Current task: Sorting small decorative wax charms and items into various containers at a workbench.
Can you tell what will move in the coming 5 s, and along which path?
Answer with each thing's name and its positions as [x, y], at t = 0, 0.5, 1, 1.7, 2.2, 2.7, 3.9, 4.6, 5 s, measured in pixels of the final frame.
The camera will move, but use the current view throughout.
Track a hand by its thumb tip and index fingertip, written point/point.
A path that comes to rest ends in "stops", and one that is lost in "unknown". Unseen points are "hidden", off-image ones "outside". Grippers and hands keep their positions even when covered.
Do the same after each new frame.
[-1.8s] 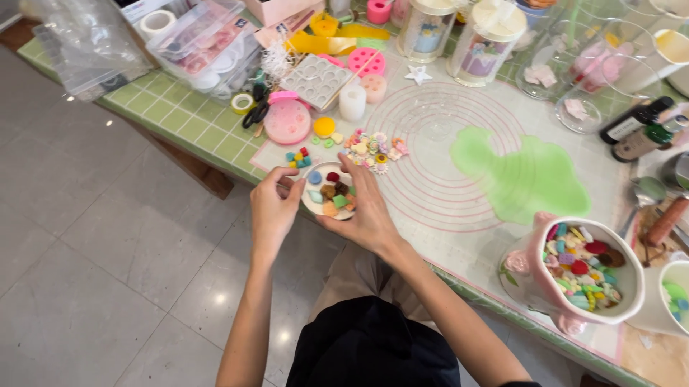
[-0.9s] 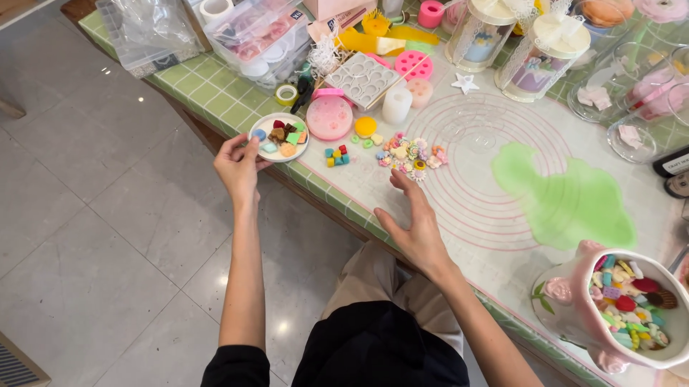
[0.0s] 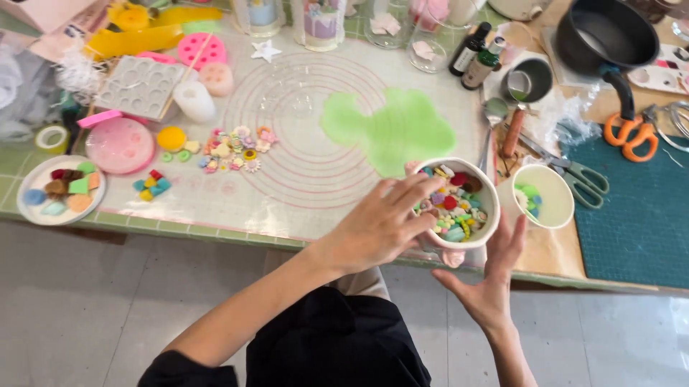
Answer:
pink ceramic rose pot of charms: [452, 206] [385, 181] [307, 166] [309, 172] [310, 169] [301, 171] [304, 174] [307, 168] [303, 172]
white paper cup with green wax pieces: [538, 198] [538, 198] [538, 198] [538, 198] [538, 198] [538, 198] [538, 198] [553, 201] [190, 75]
dark red wax berry: [460, 178] [460, 178] [460, 178] hidden hidden [120, 119] hidden hidden hidden
left hand: [416, 244]/[431, 216] [363, 227]/[365, 204] [286, 208]/[281, 186] [332, 157]/[328, 135] [323, 157]/[317, 127] [112, 118]/[118, 102] [379, 151]/[379, 141] [535, 217]/[536, 213] [194, 145]/[206, 109]
right hand: [439, 268]/[533, 219] [379, 234]/[448, 168] [312, 231]/[364, 153] [322, 230]/[351, 163] [319, 226]/[351, 162] [315, 228]/[344, 163] [323, 230]/[361, 164] [330, 219]/[348, 169] [298, 235]/[341, 164]

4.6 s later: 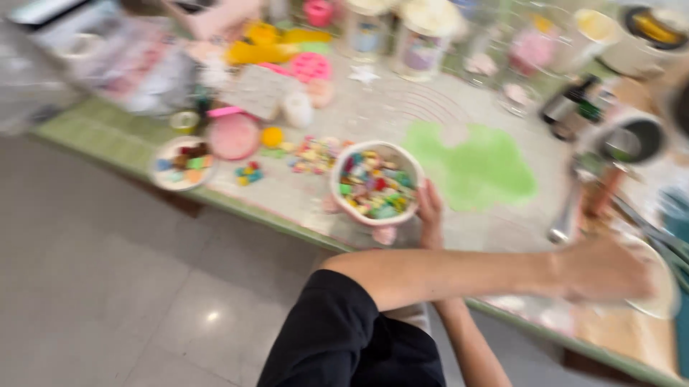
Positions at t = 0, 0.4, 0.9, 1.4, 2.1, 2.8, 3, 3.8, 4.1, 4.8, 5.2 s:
pink ceramic rose pot of charms: [377, 187] [367, 191] [361, 191] [364, 191] [360, 197] [358, 197] [356, 193] [372, 190] stops
white paper cup with green wax pieces: [644, 277] [303, 96] [86, 136] [93, 137] stops
left hand: [618, 290]/[620, 285] [298, 151]/[318, 123] [91, 160]/[91, 147] [133, 139]/[115, 119] [306, 126]/[324, 116] [294, 120]/[315, 111] [309, 119]/[320, 107] [384, 201]/[391, 192] [373, 201]/[406, 170] [359, 157]/[366, 136] [350, 145]/[360, 129]
right hand: [388, 240]/[417, 196] [356, 248]/[413, 190] [350, 235]/[403, 186] [351, 233]/[405, 187] [343, 240]/[400, 193] [341, 243]/[398, 192] [341, 242]/[395, 190] [351, 233]/[408, 187] [352, 234]/[408, 191] [353, 235]/[419, 183] [355, 234]/[422, 183]

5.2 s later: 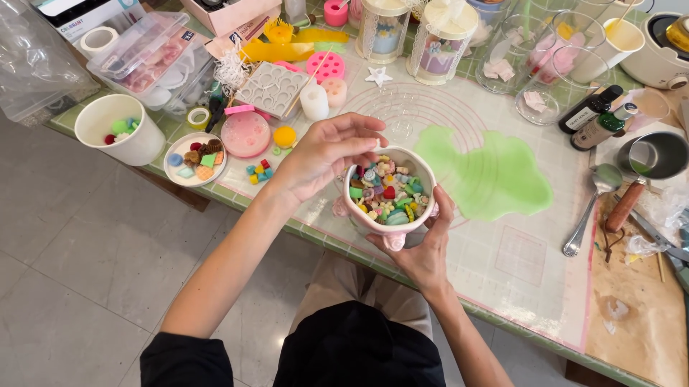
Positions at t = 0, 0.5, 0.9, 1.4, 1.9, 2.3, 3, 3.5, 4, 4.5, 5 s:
pale yellow flower charm: hidden hidden hidden hidden hidden [425, 162] [428, 164] [344, 125] hidden hidden hidden
left hand: [371, 146]/[381, 130] [381, 187]/[392, 176] [385, 177]/[394, 173] [340, 114]/[348, 129] [368, 178]/[376, 163] [374, 162]/[375, 161] [360, 124]/[358, 124] [316, 149]/[322, 143] [306, 135]/[314, 125] [406, 201]/[425, 191] [414, 210]/[427, 200]
right hand: [370, 235]/[441, 186] [370, 235]/[440, 187] [383, 243]/[444, 181] [393, 214]/[386, 205] [395, 214]/[389, 208] [429, 155]/[417, 165] [436, 163]/[422, 157] [347, 128]/[347, 121] [343, 123]/[346, 114] [486, 187]/[476, 176] [486, 200]/[476, 188]

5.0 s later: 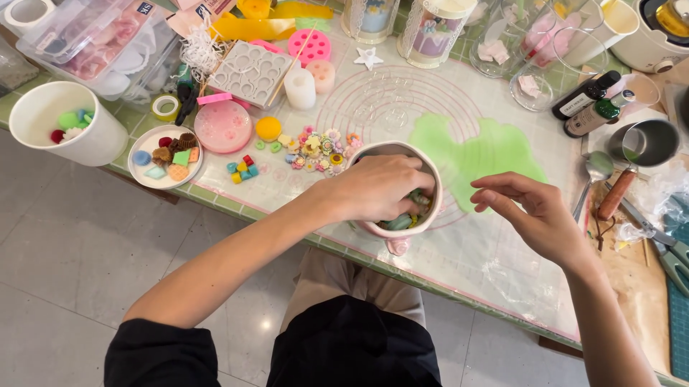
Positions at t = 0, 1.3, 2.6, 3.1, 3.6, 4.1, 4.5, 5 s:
light green wax charm: hidden hidden [399, 151] [63, 70] hidden hidden hidden hidden
small teal wax charm: hidden hidden hidden [408, 145] [380, 148] [290, 132] [269, 145] [260, 146]
left hand: [413, 211]/[426, 200] [363, 131]/[355, 109] [402, 163]/[402, 143] [82, 79]/[81, 58] [245, 107]/[241, 86] [304, 148]/[297, 129] [272, 154]/[271, 139] [269, 155]/[263, 132]
right hand: [487, 199]/[475, 186] [425, 199]/[421, 180] [435, 139]/[420, 141] [420, 141]/[406, 146] [392, 144]/[380, 148] [406, 146]/[389, 136] [453, 156]/[439, 148] [368, 171]/[374, 156]

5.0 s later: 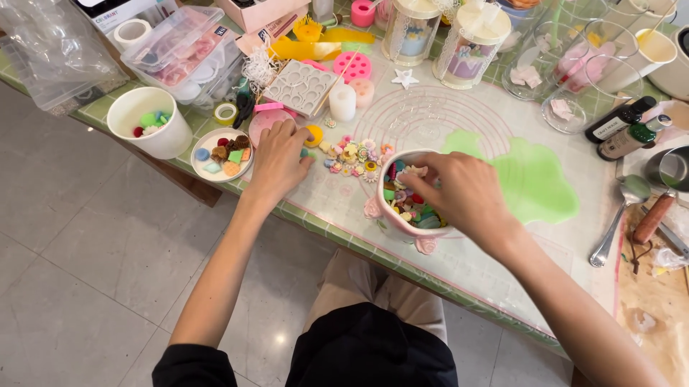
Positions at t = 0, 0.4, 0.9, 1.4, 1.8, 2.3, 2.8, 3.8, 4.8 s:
teal wax cube: hidden hidden hidden [337, 160] [322, 170] [305, 181] stops
magenta waffle charm: hidden hidden [427, 155] [410, 152] [378, 180] [254, 143] [219, 158] stops
cream flower charm: hidden hidden hidden hidden hidden hidden hidden [439, 169] [330, 163]
pale blue flower charm: hidden hidden hidden hidden hidden hidden hidden [477, 179] [442, 177]
left hand: [311, 161]/[308, 140] [317, 152]/[311, 138] [405, 175]/[411, 144] [345, 171]/[337, 158] [328, 156]/[330, 143] [250, 139]/[238, 118] [287, 139]/[286, 123] [433, 171]/[436, 158] [328, 168]/[333, 150]
right hand: [406, 178]/[411, 165] [396, 177]/[412, 168] [440, 158]/[424, 165] [423, 158]/[413, 154] [394, 184]/[383, 168] [420, 178]/[408, 165] [427, 191]/[423, 180] [488, 185]/[488, 179] [458, 183]/[454, 174]

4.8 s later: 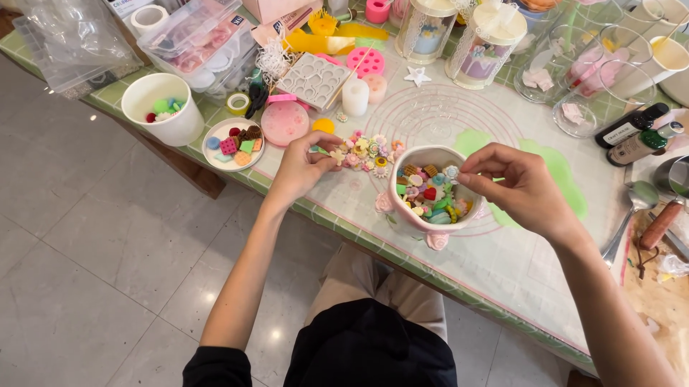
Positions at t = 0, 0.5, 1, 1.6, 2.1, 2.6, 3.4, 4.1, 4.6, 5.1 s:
cream flower charm: [338, 156] [341, 172] hidden hidden [340, 177] stops
pale blue flower charm: [451, 173] [439, 172] [417, 167] [329, 162] stops
red heart charm: [430, 193] [430, 193] [430, 193] [430, 193] [472, 183] [468, 186] [453, 175] [433, 167] hidden hidden
left hand: [336, 161]/[341, 144] [342, 178]/[346, 157] [413, 170]/[415, 151] [407, 164]/[416, 151] [414, 182]/[414, 182] [415, 184]/[432, 164] [355, 162]/[355, 126] [240, 130]/[233, 108] [356, 159]/[355, 137] [277, 159]/[276, 141]
right hand: [467, 180]/[464, 171] [454, 180]/[451, 172] [438, 178]/[434, 168] [432, 205]/[430, 190] [473, 192]/[474, 179] [470, 194]/[471, 184] [455, 186]/[452, 173] [435, 180]/[431, 164] [364, 174]/[362, 153] [474, 170]/[470, 160]

